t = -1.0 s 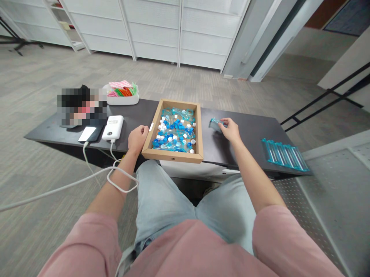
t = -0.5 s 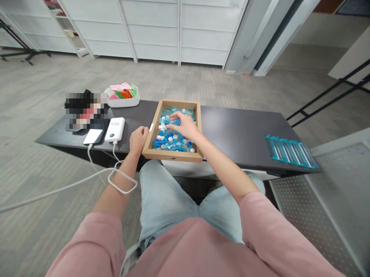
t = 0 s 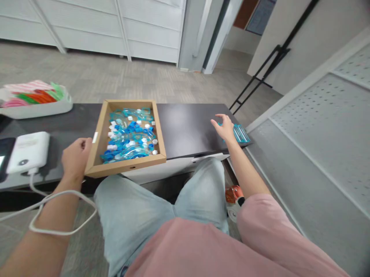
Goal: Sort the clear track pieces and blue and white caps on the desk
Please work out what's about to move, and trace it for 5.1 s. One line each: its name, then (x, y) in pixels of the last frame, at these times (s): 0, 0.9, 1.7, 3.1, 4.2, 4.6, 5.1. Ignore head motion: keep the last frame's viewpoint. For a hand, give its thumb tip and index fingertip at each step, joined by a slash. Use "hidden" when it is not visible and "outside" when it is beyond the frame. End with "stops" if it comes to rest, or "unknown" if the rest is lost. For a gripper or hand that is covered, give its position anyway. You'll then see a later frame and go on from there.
bunch of straight clear blue track pieces: (236, 134) (187, 134) (183, 133) (184, 131) (188, 118) (123, 119) hidden
straight clear blue track piece: (241, 134) (197, 129) (192, 128) (189, 127) (185, 130) stops
straight clear blue track piece: (245, 135) (203, 128) (196, 126) (192, 125) (187, 126) stops
right hand: (212, 120)/(214, 117) (181, 140)/(184, 133) (187, 134)/(183, 128) (187, 138)/(187, 131) (186, 124)/(189, 123) (130, 130)/(134, 126) (149, 117)/(150, 110)

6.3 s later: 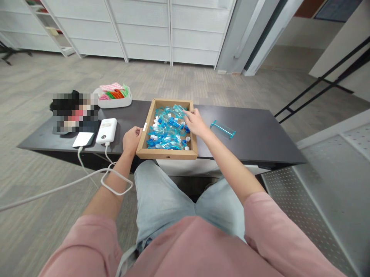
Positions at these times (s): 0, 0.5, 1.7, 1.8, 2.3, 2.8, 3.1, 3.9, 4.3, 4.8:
left hand: (141, 131)/(143, 133) (142, 131)/(144, 133) (142, 130)/(144, 129) (141, 130)/(141, 127) (139, 131)/(139, 124) (139, 130)/(138, 124) (140, 130)/(140, 124) stops
right hand: (183, 117)/(180, 112) (215, 129)/(219, 122) (224, 128)/(225, 121) (229, 133)/(231, 126) (231, 135)/(232, 128) (230, 135)/(236, 128) stops

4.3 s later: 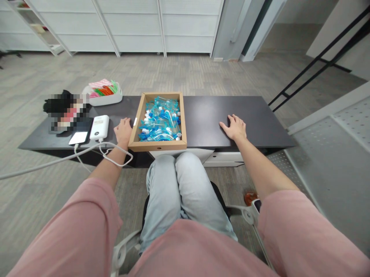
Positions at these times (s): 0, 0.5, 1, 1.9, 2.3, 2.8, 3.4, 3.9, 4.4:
curved clear blue track piece: hidden hidden hidden hidden hidden (163, 120) (172, 111) (175, 111) (179, 110)
left hand: (132, 124)/(131, 119) (132, 124)/(132, 117) (132, 125)/(132, 118) (133, 125)/(133, 118) (129, 123)/(129, 117) (114, 151)/(115, 146) (151, 197)/(152, 202) (165, 158)/(167, 157) (169, 138)/(170, 137)
right hand: (221, 122)/(228, 116) (221, 122)/(228, 115) (221, 122)/(229, 115) (211, 118)/(213, 116) (165, 132)/(168, 132) (170, 121)/(175, 121) (173, 116)/(178, 118) (175, 111)/(178, 113) (181, 106)/(182, 108)

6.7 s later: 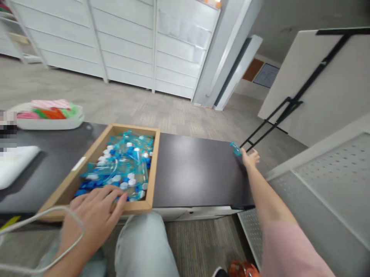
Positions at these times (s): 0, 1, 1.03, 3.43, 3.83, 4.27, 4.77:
straight clear blue track piece: hidden hidden hidden (256, 183) (258, 184) (262, 188) (262, 188)
left hand: (119, 195)/(122, 198) (124, 191)/(126, 196) (124, 191)/(126, 196) (121, 205)/(122, 199) (122, 193)/(122, 198) (123, 190)/(122, 192) (126, 190)/(124, 192)
right hand: (241, 145)/(246, 147) (118, 173)/(116, 163) (118, 173)/(116, 164) (260, 186)/(259, 188) (260, 184)/(266, 190) (198, 164)/(198, 162) (140, 170)/(137, 166)

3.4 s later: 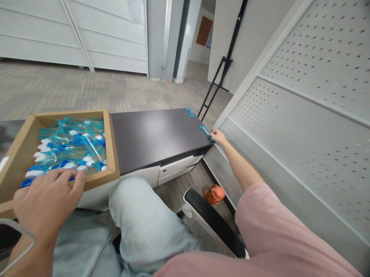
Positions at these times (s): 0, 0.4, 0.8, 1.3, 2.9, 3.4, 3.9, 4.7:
left hand: (87, 182)/(87, 179) (82, 172)/(86, 177) (84, 170)/(85, 174) (86, 169)/(87, 173) unknown
right hand: (211, 135)/(210, 136) (210, 133)/(213, 135) (154, 129)/(155, 128) (100, 152)/(95, 150) (198, 138)/(197, 134) (202, 137)/(200, 133) (200, 137)/(201, 131) (161, 138)/(161, 132)

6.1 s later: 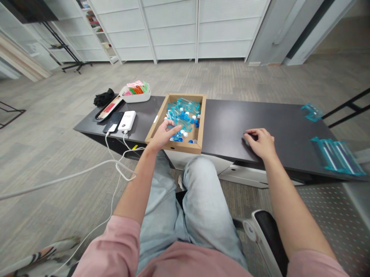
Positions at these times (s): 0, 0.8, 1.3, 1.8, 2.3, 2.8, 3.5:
small bunch of straight clear blue track pieces: (173, 125) (173, 129) (167, 124) (233, 135) (239, 138) (239, 138) (282, 147)
left hand: (183, 126)/(172, 127) (181, 138)/(173, 123) (178, 131)/(169, 118) (241, 156)/(236, 131) (239, 154)/(243, 145) (220, 186)/(228, 182) (218, 187)/(225, 188)
right hand: (246, 135)/(243, 134) (247, 134)/(247, 130) (246, 134)/(247, 132) (256, 128)/(252, 130) (248, 130)/(247, 132) (238, 141)/(232, 137) (285, 149)/(274, 146)

